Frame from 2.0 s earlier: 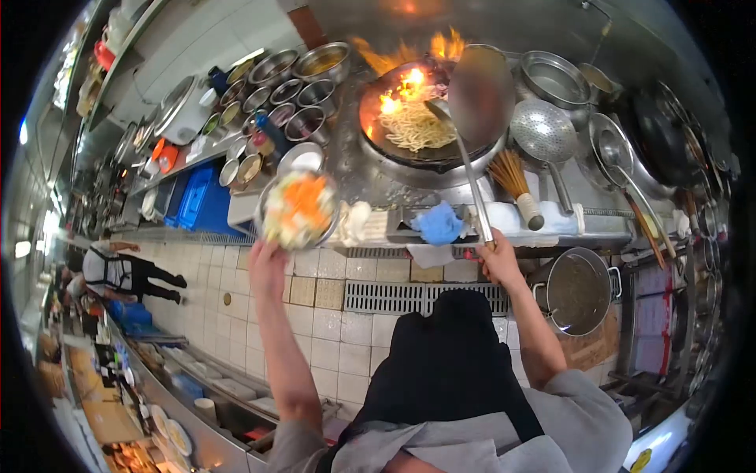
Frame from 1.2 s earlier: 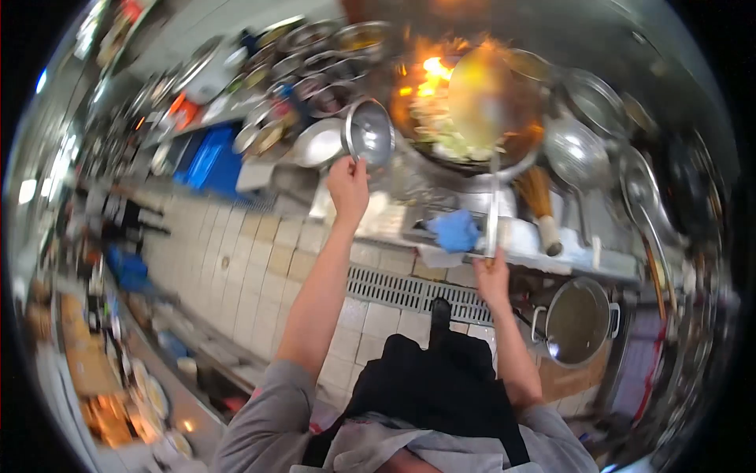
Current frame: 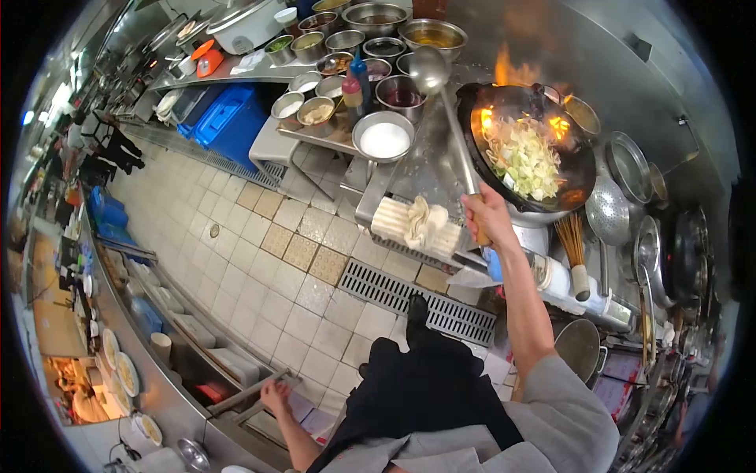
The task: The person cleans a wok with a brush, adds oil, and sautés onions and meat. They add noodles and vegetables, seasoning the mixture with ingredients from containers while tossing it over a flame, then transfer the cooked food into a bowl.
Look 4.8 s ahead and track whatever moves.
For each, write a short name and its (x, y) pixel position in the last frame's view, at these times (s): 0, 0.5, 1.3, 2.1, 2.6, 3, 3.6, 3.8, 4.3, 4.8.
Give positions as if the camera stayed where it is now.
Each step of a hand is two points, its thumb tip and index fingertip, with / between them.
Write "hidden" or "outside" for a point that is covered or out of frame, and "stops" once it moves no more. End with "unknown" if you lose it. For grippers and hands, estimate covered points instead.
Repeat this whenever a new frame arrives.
long steel ladle with wooden grip: (457, 140) (436, 120) (389, 57) (390, 53) (584, 187) (494, 160) (391, 145) (365, 159) (305, 164) (302, 163)
small metal seasoning spoon: hidden hidden (313, 118) (313, 118) (313, 118) (313, 118) (300, 107) (299, 108) (292, 95) (298, 105)
left hand: (270, 381)/(270, 380) (337, 374)/(334, 371) (294, 291)/(294, 292) (281, 296)/(281, 296) (264, 202)/(265, 199) (307, 132)/(319, 122) (289, 102)/(293, 103) (286, 102)/(291, 105) (266, 84)/(273, 90) (282, 94)/(285, 100)
right hand: (464, 199)/(464, 193) (458, 163)/(449, 158) (394, 99)/(399, 90) (399, 88)/(396, 79) (529, 263)/(561, 245) (405, 249)/(448, 240) (285, 225)/(331, 227) (261, 238)/(308, 240) (242, 232)/(280, 227) (237, 230)/(274, 223)

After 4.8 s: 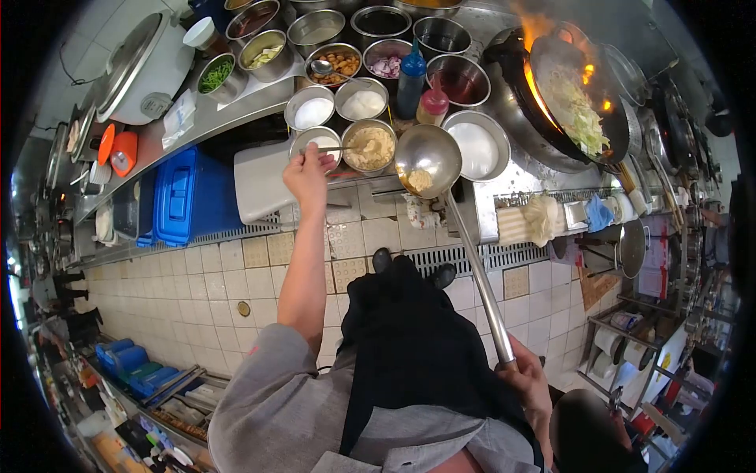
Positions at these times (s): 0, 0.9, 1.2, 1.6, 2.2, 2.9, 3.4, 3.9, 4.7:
long steel ladle with wooden grip: (467, 246) (448, 225) (443, 217) (441, 215) (431, 209) (433, 206) (603, 194) (649, 188) (624, 152)
small metal seasoning spoon: (344, 148) (332, 107) (347, 105) (317, 103) (291, 161) (299, 145) (338, 151) (325, 150) (325, 150)
left hand: (313, 144)/(320, 150) (292, 100)/(304, 109) (330, 95)/(335, 105) (280, 98)/(293, 107) (259, 161)/(266, 166) (248, 152)/(257, 155) (324, 139)/(322, 152) (351, 211)/(327, 202) (561, 232)/(549, 200)
right hand: (498, 378)/(500, 334) (486, 366)/(486, 318) (485, 358)/(484, 311) (485, 351)/(481, 303) (488, 339)/(481, 292) (492, 333)/(480, 284) (572, 333)/(578, 264) (639, 244)/(638, 216) (630, 202)/(630, 179)

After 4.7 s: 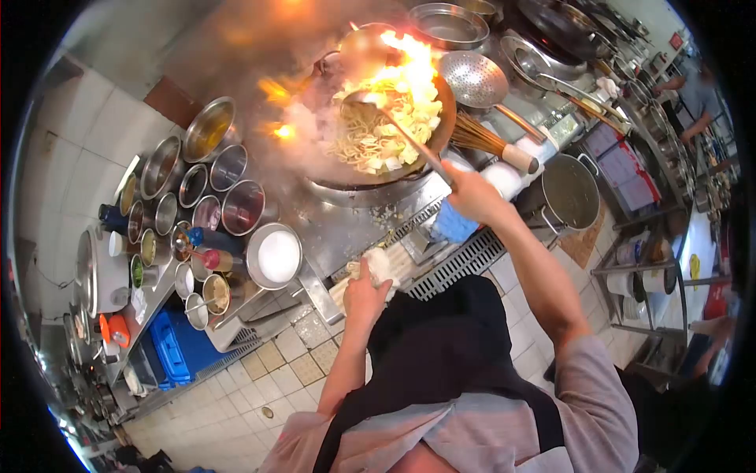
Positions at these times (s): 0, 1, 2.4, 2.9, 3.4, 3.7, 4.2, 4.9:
long steel ladle with wooden grip: (413, 144) (452, 121) (477, 136) (478, 136) (489, 146) (493, 134) (464, 127) (485, 131)
black wok: (378, 118) (378, 116) (404, 134) (399, 125) (399, 128) (390, 123) (398, 133) (411, 120)
crumpled white cloth: (376, 268) (422, 205) (443, 228) (421, 214) (406, 228) (418, 209) (436, 231) (428, 199)
left hand: (391, 282)/(362, 259) (420, 195)/(419, 194) (443, 219)/(438, 214) (422, 205)/(419, 201) (413, 222)/(403, 215) (416, 202)/(418, 201) (433, 222)/(427, 215) (421, 187)/(424, 187)
right hand: (460, 194)/(449, 164) (492, 138)/(470, 120) (559, 182)/(538, 150) (559, 194)/(540, 162) (538, 188)/(515, 183) (558, 202)/(527, 174) (539, 174)/(517, 144) (560, 163)/(533, 141)

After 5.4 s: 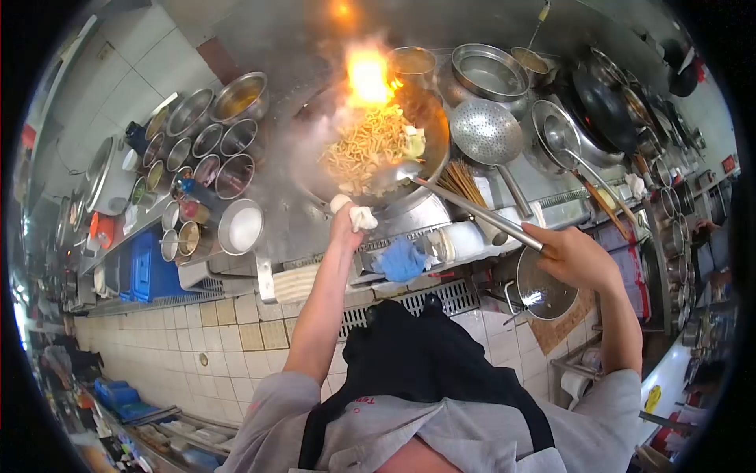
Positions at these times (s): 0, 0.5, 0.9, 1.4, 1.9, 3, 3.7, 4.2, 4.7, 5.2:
long steel ladle with wooden grip: (463, 203) (418, 168) (416, 154) (438, 169) (468, 201) (441, 173) (566, 315) (550, 317) (573, 291) (472, 178)
crumpled white cloth: (354, 213) (314, 258) (326, 266) (324, 272) stops
left hand: (355, 202)/(356, 200) (331, 255)/(316, 253) (337, 277)/(308, 254) (390, 228)/(377, 209) (395, 212)/(381, 222) (395, 216)/(382, 227) (453, 304)/(449, 287) (444, 297)/(445, 270) (452, 298)/(454, 271) (454, 297)/(452, 270)
right hand: (544, 258)/(525, 223) (423, 229)/(428, 199) (421, 186)/(422, 160) (498, 241)/(490, 208) (518, 284)/(516, 245) (504, 262)/(499, 226) (530, 378)/(544, 361) (541, 350)/(539, 343) (563, 372)/(561, 352) (520, 251)/(494, 233)

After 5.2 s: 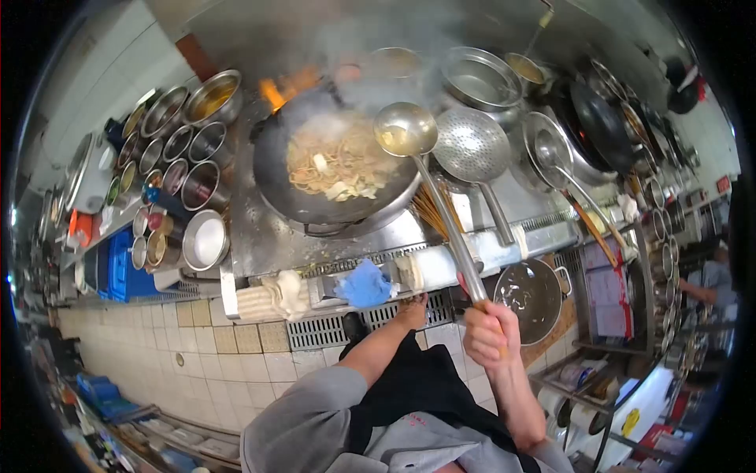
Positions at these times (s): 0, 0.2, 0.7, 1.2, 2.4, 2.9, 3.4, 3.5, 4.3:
long steel ladle with wooden grip: (442, 213) (401, 179) (374, 169) (364, 172) (389, 222) (392, 208) (398, 194) (403, 208) (385, 184)
black wok: (334, 157) (334, 157) (334, 157) (334, 157) (341, 172) (340, 179) (336, 193) (335, 189) (326, 152)
left hand: (425, 320)/(424, 292) (424, 323)/(421, 295) (324, 382)/(314, 383) (314, 378)/(313, 380) (370, 259)/(354, 271) (377, 277)/(360, 285) (374, 294)/(361, 300) (372, 289)/(357, 294) (319, 264)/(305, 245)
right hand: (491, 303)/(463, 279) (438, 242)/(417, 227) (385, 214)/(389, 205) (382, 231)/(381, 202) (463, 301)/(459, 263) (459, 277)/(454, 236) (463, 267)/(458, 232) (484, 284)/(475, 239) (416, 262)/(419, 224)

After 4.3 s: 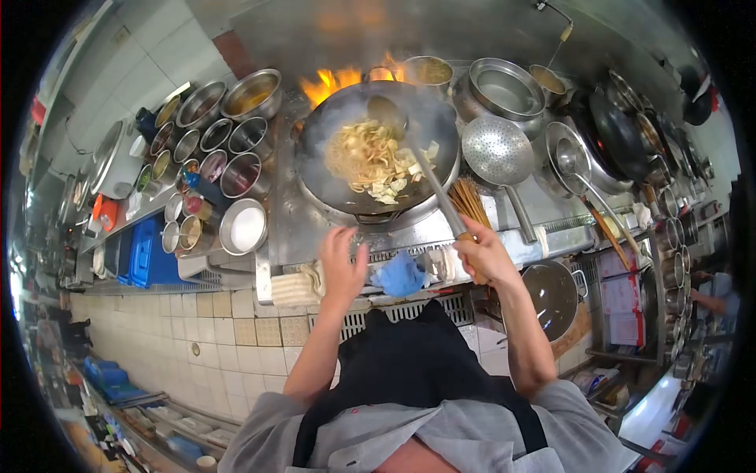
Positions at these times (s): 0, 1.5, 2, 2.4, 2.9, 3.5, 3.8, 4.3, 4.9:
long steel ladle with wooden grip: (430, 177) (435, 207) (438, 224) (434, 211) (441, 232) (437, 204) (465, 227) (439, 188) (399, 164)
black wok: (378, 147) (381, 148) (384, 156) (382, 163) (389, 183) (384, 173) (380, 154) stops
crumpled white cloth: (314, 279) (368, 219) (375, 231) (367, 240) (371, 260) (371, 243) (364, 233) (363, 220) (322, 273)
left hand: (365, 248)/(354, 230) (365, 202)/(371, 208) (372, 225)/(376, 225) (368, 231)/(368, 231) (371, 248)/(373, 246) (371, 239)/(372, 237) (364, 225)/(365, 225) (365, 209)/(367, 212) (334, 281)/(314, 270)
right hand: (456, 247)/(457, 215) (453, 297)/(463, 265) (498, 300)/(495, 264) (490, 278)/(488, 249) (516, 307)/(509, 272) (490, 264)/(485, 232) (534, 296)/(527, 256) (437, 257)/(452, 224) (414, 214)/(415, 188)

